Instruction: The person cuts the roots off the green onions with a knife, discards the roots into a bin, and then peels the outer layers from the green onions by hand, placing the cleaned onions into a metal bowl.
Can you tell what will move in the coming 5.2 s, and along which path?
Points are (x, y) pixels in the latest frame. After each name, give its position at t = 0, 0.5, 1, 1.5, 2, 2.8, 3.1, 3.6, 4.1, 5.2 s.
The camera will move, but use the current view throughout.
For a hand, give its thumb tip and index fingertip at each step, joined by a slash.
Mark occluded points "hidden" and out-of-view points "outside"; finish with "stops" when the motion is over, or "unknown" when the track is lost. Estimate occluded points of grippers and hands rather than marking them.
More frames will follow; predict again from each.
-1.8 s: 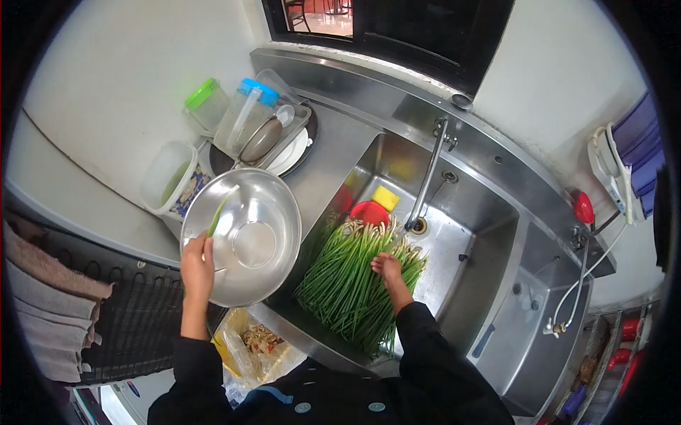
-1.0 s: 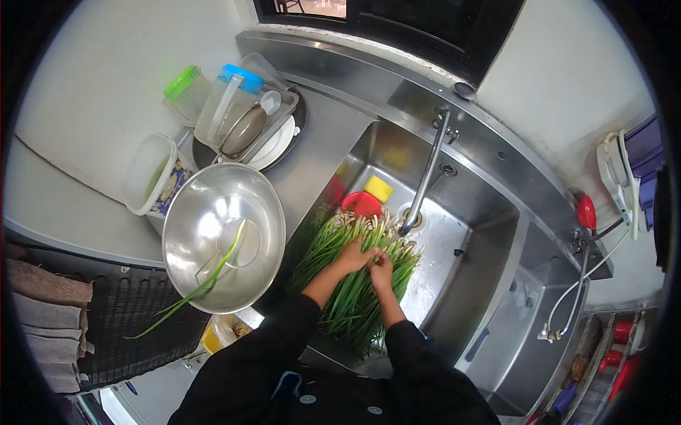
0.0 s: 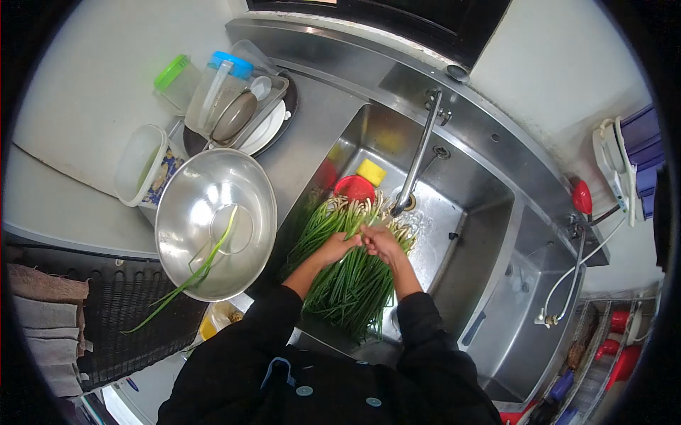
small bunch of green onions: (348, 239) (357, 244) (360, 238) (377, 226) (366, 204) (153, 115) (200, 231) (197, 246) stops
small bunch of green onions: hidden hidden hidden hidden hidden hidden hidden (381, 256) (376, 235) (373, 235)
left hand: (360, 234)/(359, 242) (365, 236)/(355, 238) (367, 231)/(362, 229) (387, 228)/(392, 224) (377, 207)/(374, 200) (158, 135)/(158, 120) (215, 230)/(203, 210) (362, 233)/(358, 219) (388, 215)/(383, 202) (389, 218)/(381, 209)
right hand: (369, 219)/(367, 230) (377, 215)/(375, 217) (374, 207)/(370, 221) (402, 198)/(392, 197) (361, 230)/(364, 211) (393, 245)/(400, 243) (389, 227)/(395, 233) (376, 240)/(373, 234) (393, 205)/(384, 198) (389, 249)/(390, 258)

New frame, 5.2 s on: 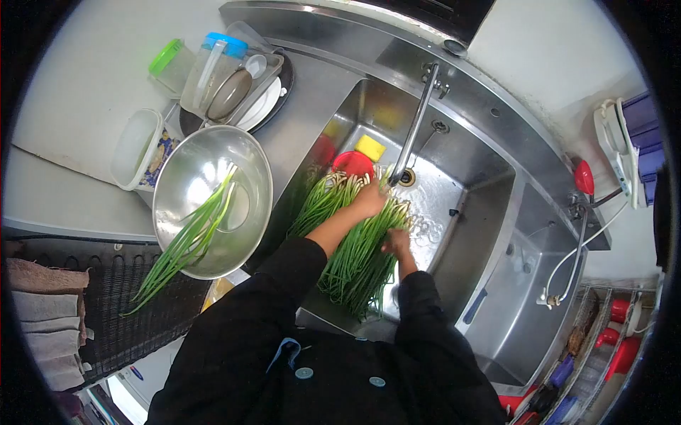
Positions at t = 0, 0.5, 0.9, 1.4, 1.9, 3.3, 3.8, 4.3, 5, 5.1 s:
small bunch of green onions: (371, 208) (371, 227) (349, 215) (325, 216) (320, 221) (321, 225) (327, 222) (333, 229) (350, 228) (351, 232)
left hand: (387, 190)/(379, 182) (389, 217)/(380, 212) (375, 208)/(374, 206) (350, 211)/(344, 202) (344, 219)/(341, 211) (342, 218)/(342, 216) (352, 220)/(346, 211) (355, 224)/(346, 221) (373, 214)/(371, 222) (375, 210)/(374, 225)
right hand: (389, 224)/(390, 233) (373, 248)/(378, 250) (383, 208)/(382, 217) (386, 188)/(379, 192) (392, 189)/(388, 192) (377, 195)/(373, 194) (375, 194)/(372, 188) (357, 192)/(358, 202) (399, 188)/(385, 185) (401, 183)/(387, 180)

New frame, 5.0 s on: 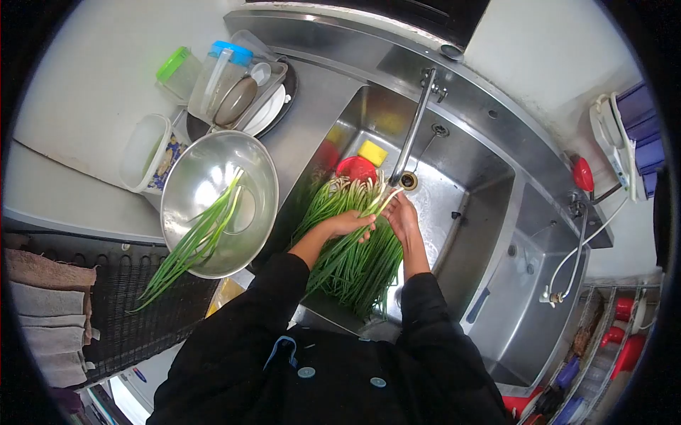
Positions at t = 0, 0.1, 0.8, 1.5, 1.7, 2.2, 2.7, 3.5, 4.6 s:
small bunch of green onions: (353, 229) (354, 233) (364, 222) (347, 185) (346, 169) (165, 71) (209, 220) (208, 226) (208, 226)
a few green onion stalks: hidden hidden hidden hidden hidden hidden hidden (380, 216) (370, 195)
left hand: (375, 215)/(374, 223) (378, 211)/(377, 226) (388, 215)/(376, 193) (358, 166)/(353, 154) (354, 164)/(347, 152) (172, 23)/(172, 17) (225, 217)/(220, 184) (396, 193)/(398, 193) (382, 183)/(373, 178)
right hand: (401, 189)/(387, 187) (402, 185)/(389, 182) (394, 184)/(387, 182) (340, 205)/(344, 183) (337, 195)/(340, 174) (349, 233)/(352, 219) (357, 227)/(371, 222) (395, 212)/(395, 207) (377, 215)/(380, 210)

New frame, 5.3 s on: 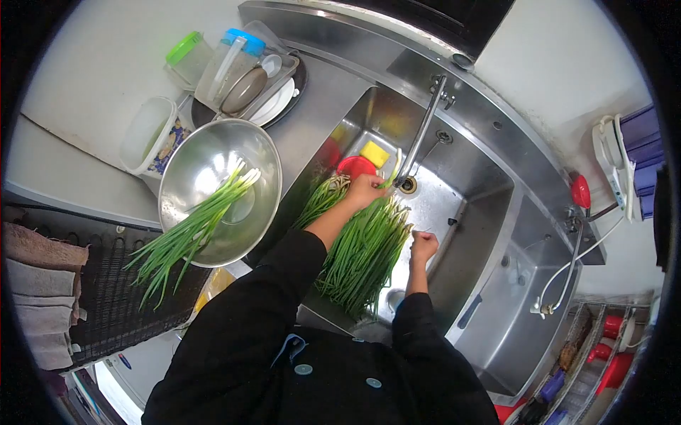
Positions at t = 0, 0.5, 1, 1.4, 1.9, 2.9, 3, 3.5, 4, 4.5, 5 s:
a few green onion stalks: (375, 193) (342, 223) (330, 230) (336, 232) (342, 234) (356, 218) (357, 224) (344, 236) (291, 176) (224, 202) hidden
left hand: (392, 191)/(384, 185) (369, 216)/(359, 210) (355, 223)/(345, 218) (354, 213)/(352, 226) (360, 220)/(359, 228) (381, 211)/(376, 203) (378, 217)/(374, 210) (367, 228)/(357, 220) (311, 175)/(326, 126) (248, 195)/(253, 163) (383, 212)/(374, 204)
right hand: (413, 228)/(413, 231) (380, 190)/(374, 197) (389, 201)/(384, 203) (374, 199)/(365, 209) (380, 201)/(373, 204) (400, 192)/(389, 202) (390, 189)/(381, 199) (380, 195)/(373, 198) (366, 183)/(363, 192) (386, 245)/(397, 245) (379, 216)/(379, 216)

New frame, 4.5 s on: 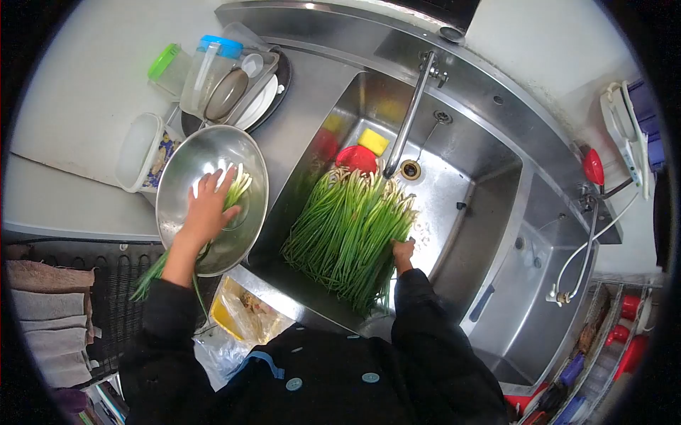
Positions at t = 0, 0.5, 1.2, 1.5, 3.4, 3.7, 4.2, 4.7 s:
small bunch of green onions: hidden (370, 221) (349, 206) (329, 210) (369, 198) (380, 199) (363, 211) (348, 215)
left hand: (233, 203)/(233, 170) (382, 203)/(373, 195) (368, 198)/(360, 190) (350, 204)/(346, 199) (396, 191)/(388, 187) (398, 195)/(403, 186) (390, 209)/(384, 197) (369, 201)/(368, 205)
right hand: (393, 236)/(404, 235) (378, 208)/(378, 208) (383, 174)/(385, 181) (399, 176)/(396, 188) (399, 222)/(401, 223) (390, 235)/(398, 238) (376, 213)/(382, 209) (374, 186)/(369, 190)

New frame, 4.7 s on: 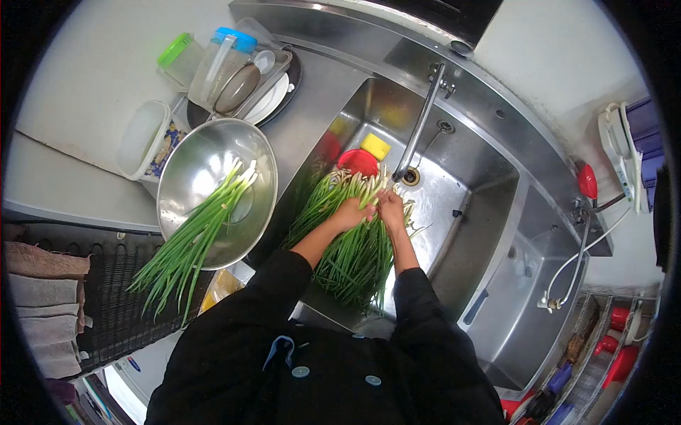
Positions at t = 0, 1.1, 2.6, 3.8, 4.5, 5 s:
small bunch of green onions: (351, 216) (369, 198) (362, 217) (346, 167) (127, 88) (205, 204)
left hand: (372, 203)/(372, 208) (398, 190)/(381, 192) (388, 208)/(387, 217) (342, 147)/(344, 144) (142, 79)/(146, 64) (250, 176)/(239, 148)
right hand: (378, 189)/(373, 193) (387, 215)/(393, 216) (411, 172)/(401, 178) (351, 192)/(349, 177) (373, 223)/(390, 225) (383, 218)/(381, 222)

